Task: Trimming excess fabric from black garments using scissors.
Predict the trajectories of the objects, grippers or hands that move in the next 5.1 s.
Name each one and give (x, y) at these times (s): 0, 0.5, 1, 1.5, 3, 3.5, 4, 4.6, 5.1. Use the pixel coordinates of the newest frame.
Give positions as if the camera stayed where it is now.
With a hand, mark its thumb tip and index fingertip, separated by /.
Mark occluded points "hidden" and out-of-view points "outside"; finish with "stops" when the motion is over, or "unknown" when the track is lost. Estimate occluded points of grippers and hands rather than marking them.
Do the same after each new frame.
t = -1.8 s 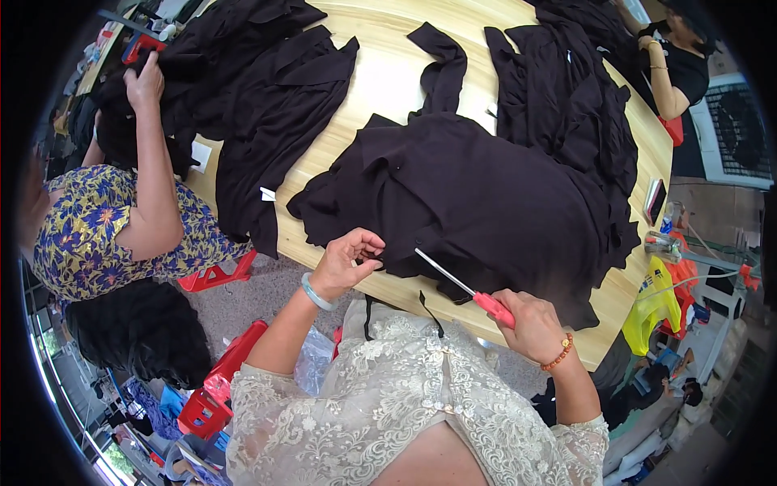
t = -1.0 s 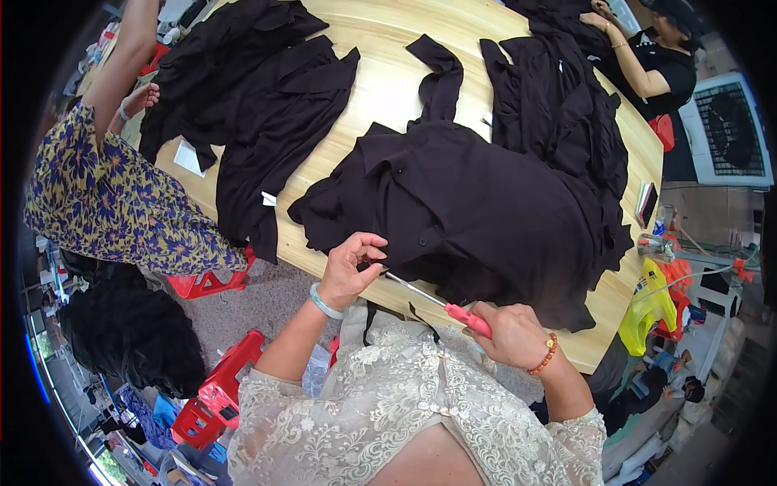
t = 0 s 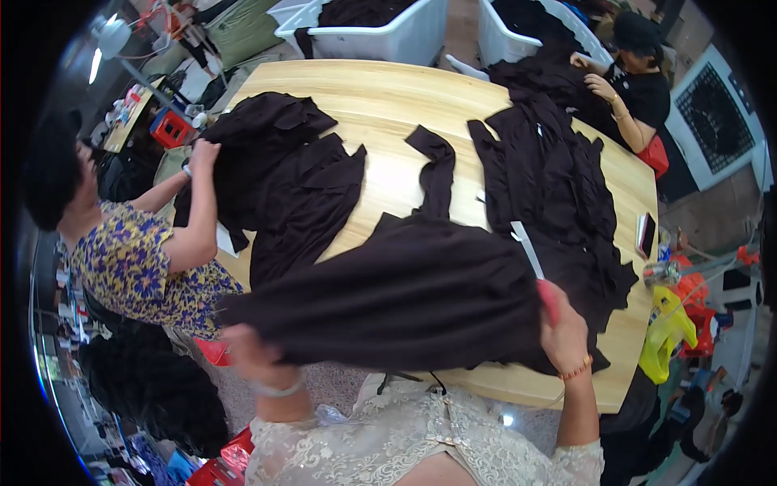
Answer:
red air blow gun with metal nozzle: (545, 292) (383, 347) (527, 285) (580, 245) (491, 342) (479, 348) (473, 350) (475, 356) (460, 359)
black button-up shirt: (401, 298) (234, 243) hidden hidden hidden hidden hidden hidden hidden
left hand: (270, 338)/(228, 323) (184, 147)/(182, 133) (381, 293)/(396, 271) (367, 240)/(373, 233) (418, 305)/(408, 293) (415, 314)/(410, 306) (408, 316)/(405, 310) (379, 315)/(385, 303) (384, 310)/(387, 319)
right hand: (542, 316)/(542, 290) (410, 359)/(401, 346) (511, 316)/(533, 296) (565, 269)/(574, 270) (494, 359)/(498, 343) (489, 362)/(491, 347) (478, 369)/(484, 355) (483, 369)/(485, 355) (473, 371)/(473, 356)

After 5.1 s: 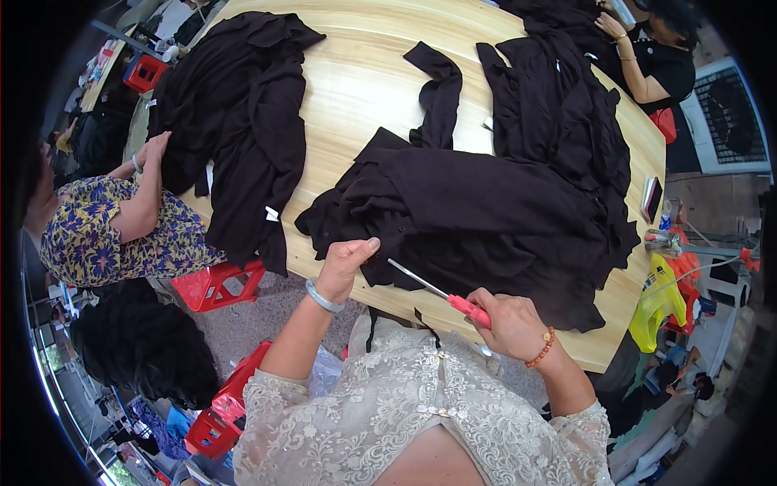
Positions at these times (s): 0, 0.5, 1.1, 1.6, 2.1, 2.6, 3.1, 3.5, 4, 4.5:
red air blow gun with metal nozzle: (461, 305) (455, 308) (525, 212) (535, 160) (397, 219) (533, 318) (486, 269) (530, 262) (585, 276) (576, 270)
black button-up shirt: (474, 221) (481, 221) (472, 234) (476, 231) (452, 260) (491, 246) (499, 238) (487, 240) (521, 241) (495, 239)
left hand: (376, 243)/(379, 254) (379, 246)/(378, 264) (394, 320)/(372, 296) (424, 323)/(417, 315) (401, 410)/(393, 397) (387, 332)/(375, 304) (396, 376)/(402, 355) (360, 347)/(360, 328) (514, 231)/(529, 194) (410, 246)/(412, 220)
right hand: (475, 319)/(476, 302) (471, 324)/(475, 306) (515, 225)/(536, 236) (520, 191)/(528, 191) (428, 232)/(436, 226) (533, 340)/(537, 336) (500, 296)/(496, 283) (540, 285)/(544, 279) (564, 283)/(574, 266) (552, 282)/(566, 277)

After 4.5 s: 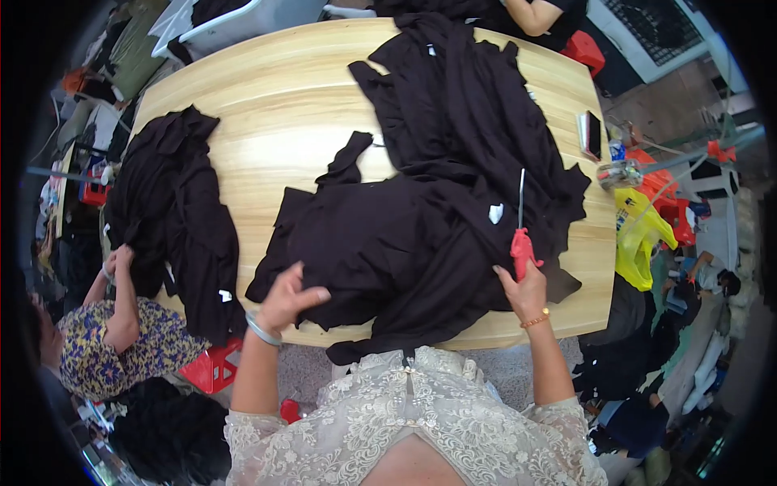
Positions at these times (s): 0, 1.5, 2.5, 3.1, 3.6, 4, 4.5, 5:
red air blow gun with metal nozzle: (521, 245) (441, 290) (414, 316) (421, 249) (484, 225) (492, 249) (490, 334) (437, 300)
left hand: (330, 291)/(328, 266) (329, 198)/(341, 205) (318, 242)/(319, 245) (388, 286)/(389, 256) (397, 301)/(404, 282) (397, 303)/(396, 294) (393, 294)/(391, 288) (421, 303)/(421, 296)
right hand: (498, 268)/(514, 257) (451, 305)/(456, 289) (426, 329)/(430, 311) (412, 267)/(415, 254) (463, 240)/(465, 232) (480, 264)/(490, 241) (488, 352)/(500, 338) (433, 318)/(429, 290)

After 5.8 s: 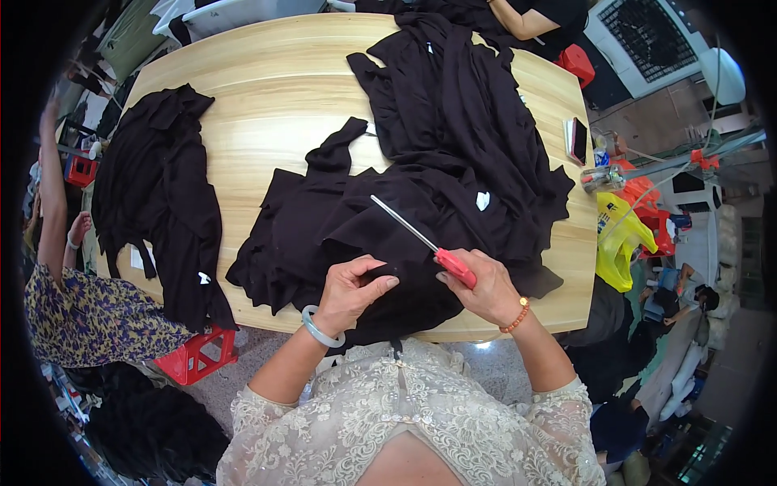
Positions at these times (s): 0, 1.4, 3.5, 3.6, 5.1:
red air blow gun with metal nozzle: (450, 262) (474, 319) (350, 284) (353, 291) (335, 261)
black button-up shirt: (410, 243) (408, 245) (379, 238) (377, 238) (366, 239)
left hand: (393, 282)/(393, 276) (372, 274)/(374, 267) (296, 255)/(298, 256) (297, 256)/(298, 257) (289, 233)/(289, 233)
right hand: (443, 277)/(444, 258) (475, 331)/(482, 318) (365, 294)/(370, 282) (368, 299)/(373, 287) (341, 277)/(352, 268)

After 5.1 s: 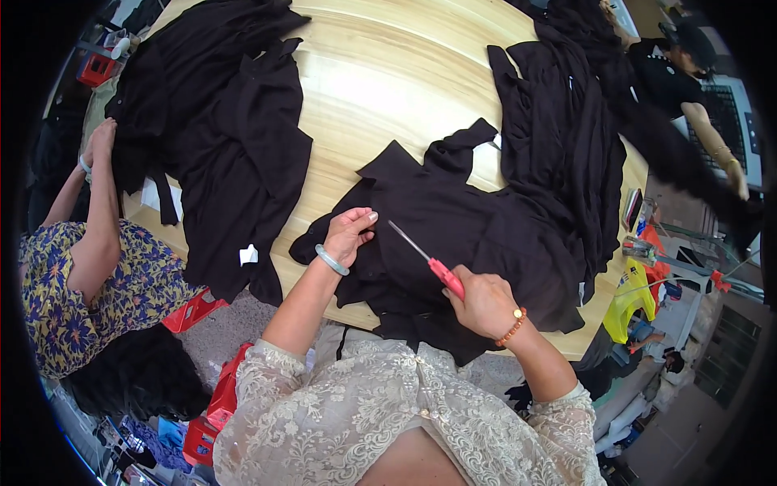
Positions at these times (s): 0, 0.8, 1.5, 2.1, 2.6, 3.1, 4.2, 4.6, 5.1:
red air blow gun with metal nozzle: (442, 272) (474, 298) (469, 320) (492, 264) (508, 288) (511, 328) (543, 297) (463, 272) (487, 326)
black button-up shirt: (461, 249) (467, 256) (477, 257) (478, 270) (490, 276) (500, 276) (488, 290) (482, 291) (488, 283)
left hand: (375, 214)/(373, 213) (381, 278)/(376, 268) (389, 279)/(389, 272) (430, 295)/(425, 291) (431, 284)/(430, 278) (426, 280)/(425, 276) (469, 365)/(473, 360) (421, 364)/(422, 360) (411, 309)/(406, 305)
right hand: (447, 292)/(458, 284) (478, 311)/(482, 299) (474, 338)/(478, 322) (479, 282)/(480, 274) (497, 302)/(503, 287) (505, 347)/(514, 331) (530, 314)/(535, 296) (482, 284)/(470, 267) (495, 336)/(486, 323)

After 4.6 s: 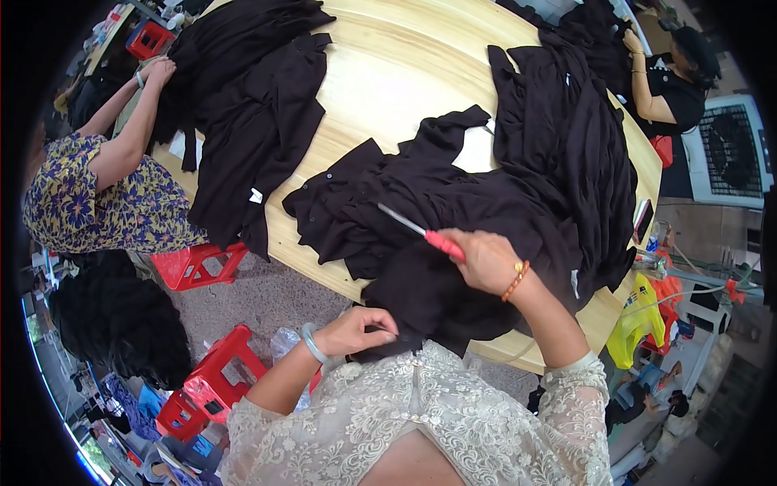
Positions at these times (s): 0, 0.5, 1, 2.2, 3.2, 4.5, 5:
red air blow gun with metal nozzle: (441, 242) (470, 319) (502, 288) (535, 204) (439, 247) (456, 260) (452, 264)
black button-up shirt: (461, 267) (471, 266) (474, 262) (467, 235) (476, 231) (458, 227) (467, 235)
left hand: (387, 338)/(389, 336) (390, 286)/(385, 279) (349, 229)/(357, 215) (371, 163)/(370, 157) (371, 198)/(372, 198) (370, 238)/(361, 218) (374, 222)/(371, 215)
right hand: (460, 257)/(449, 238) (478, 331)/(470, 315) (504, 300)/(498, 282) (525, 219)/(535, 200) (442, 269)/(454, 258) (453, 276)/(459, 256) (453, 281)/(457, 261)

